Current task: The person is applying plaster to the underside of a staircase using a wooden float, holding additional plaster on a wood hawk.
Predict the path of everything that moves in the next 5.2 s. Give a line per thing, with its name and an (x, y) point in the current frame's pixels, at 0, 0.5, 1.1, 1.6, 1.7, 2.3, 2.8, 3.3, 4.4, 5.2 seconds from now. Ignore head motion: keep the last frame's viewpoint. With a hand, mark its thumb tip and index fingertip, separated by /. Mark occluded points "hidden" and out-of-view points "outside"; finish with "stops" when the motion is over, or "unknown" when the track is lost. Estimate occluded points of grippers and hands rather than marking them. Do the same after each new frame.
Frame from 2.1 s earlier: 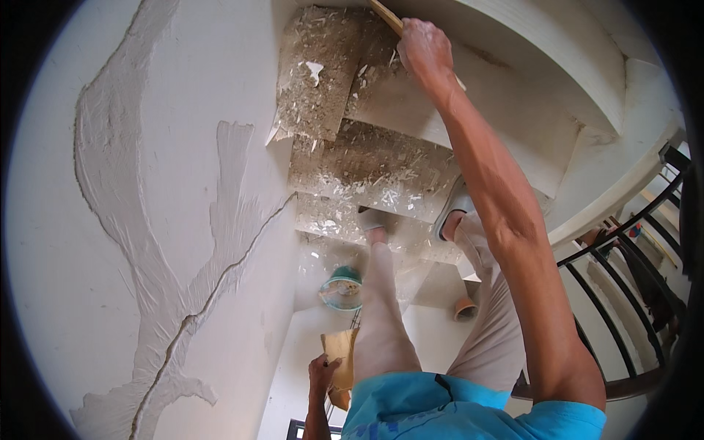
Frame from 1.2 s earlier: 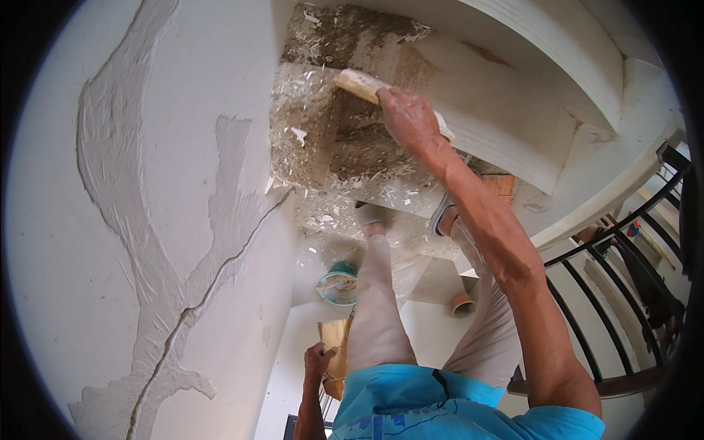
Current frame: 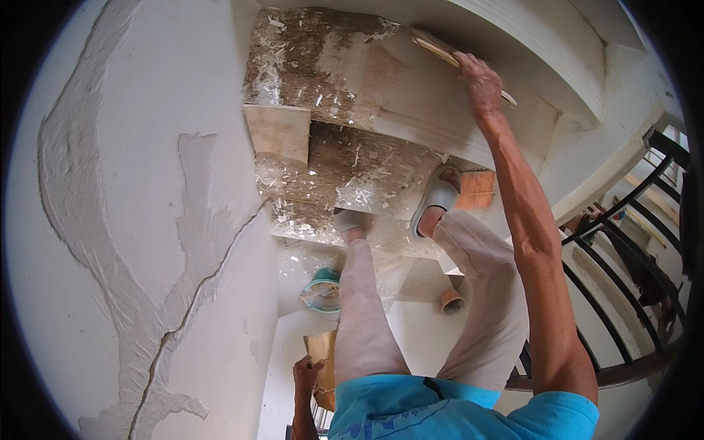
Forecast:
pale wooden scraping board: (465, 67) (351, 60) (318, 159) (392, 145) (422, 116) (366, 138) (516, 91) (468, 67) (447, 81) (378, 81)
right hand: (465, 66)/(455, 53) (342, 58)/(338, 55) (320, 173)/(307, 160) (402, 155)/(396, 141) (428, 128)/(428, 115) (387, 146)/(385, 138) (517, 97)/(511, 79) (461, 65)/(451, 52) (455, 81)/(446, 66) (384, 83)/(374, 76)

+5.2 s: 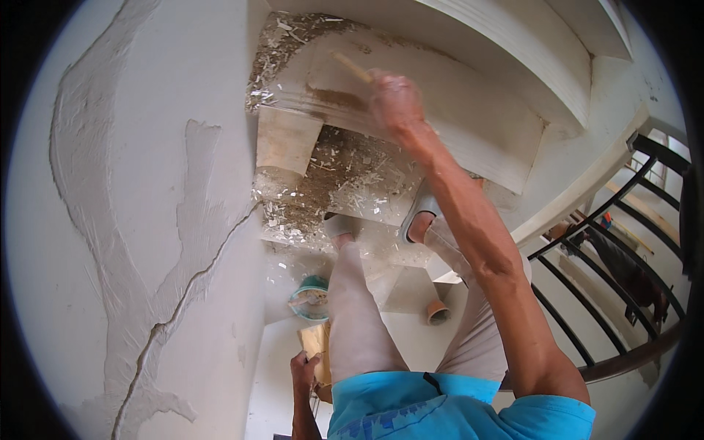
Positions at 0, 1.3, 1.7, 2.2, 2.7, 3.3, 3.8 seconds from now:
pale wooden scraping board: (380, 86) (316, 127) (403, 177) (478, 79) (428, 55) (353, 161) (481, 83)
yellowish wooden board (hawk): (317, 350) (332, 351) (333, 354) (330, 352) (332, 353) (327, 349) (324, 352)
left hand: (319, 357)/(314, 362) (334, 360)/(331, 359) (335, 361)/(333, 359) (331, 362)/(328, 361) (335, 362)/(332, 363) (330, 357)/(327, 360) (325, 360)/(321, 365)
right hand: (386, 88)/(376, 81) (308, 136)/(307, 133) (404, 180)/(392, 169) (477, 85)/(470, 68) (421, 51)/(414, 45) (357, 165)/(343, 153) (481, 87)/(473, 72)

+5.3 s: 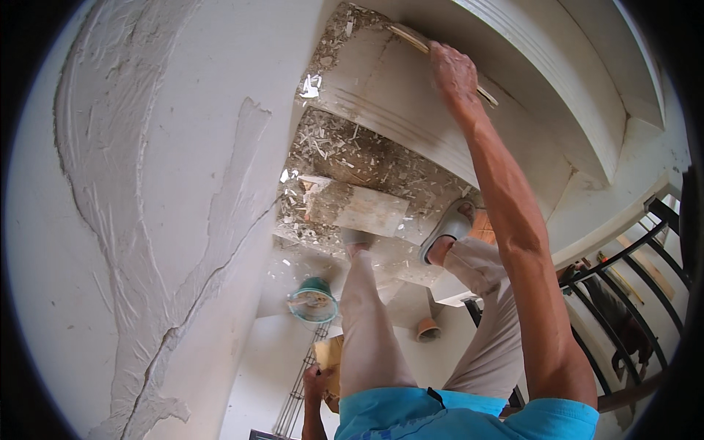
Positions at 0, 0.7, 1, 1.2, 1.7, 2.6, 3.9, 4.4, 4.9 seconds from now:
pale wooden scraping board: (444, 60) (401, 34) (380, 60) (399, 26) (389, 37) (438, 71) (437, 62) (423, 42) (399, 51)
right hand: (439, 59)/(434, 52) (389, 32)/(386, 27) (374, 51)/(364, 44) (385, 25)/(379, 17) (379, 38)/(369, 31) (426, 67)/(419, 54) (427, 58)/(421, 51) (413, 41)/(408, 35) (395, 45)/(380, 35)

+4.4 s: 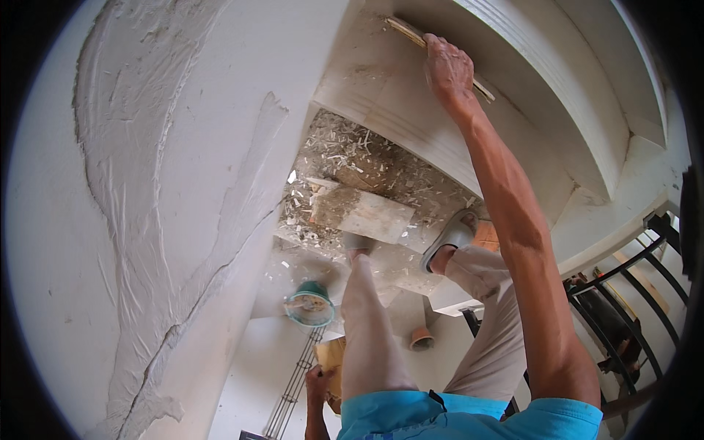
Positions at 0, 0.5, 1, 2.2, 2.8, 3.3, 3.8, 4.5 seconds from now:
pale wooden scraping board: (441, 54) (419, 61) (407, 46) (441, 78) (436, 53) (421, 40) (378, 116) (386, 168)
right hand: (432, 52)/(427, 46) (414, 55)/(400, 43) (400, 43)/(388, 32) (439, 76)/(426, 60) (424, 47)/(420, 43) (411, 39)/(405, 31) (375, 130)/(355, 114) (381, 177)/(371, 162)

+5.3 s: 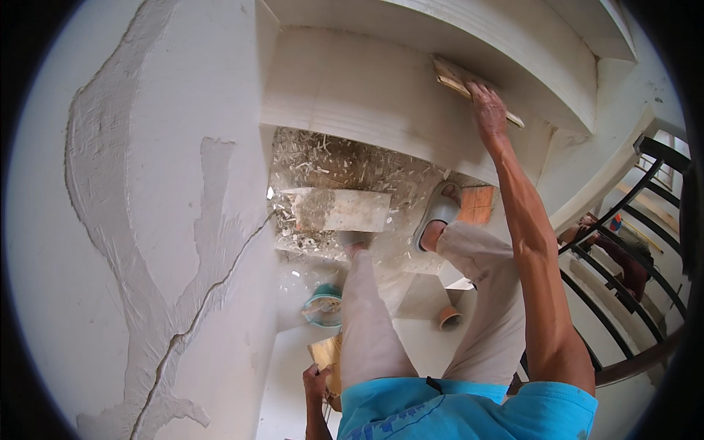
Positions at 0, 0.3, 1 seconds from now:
pale wooden scraping board: (475, 92) (438, 76) (487, 103)
right hand: (478, 94)/(469, 83) (434, 78)/(425, 67) (482, 102)/(472, 85)

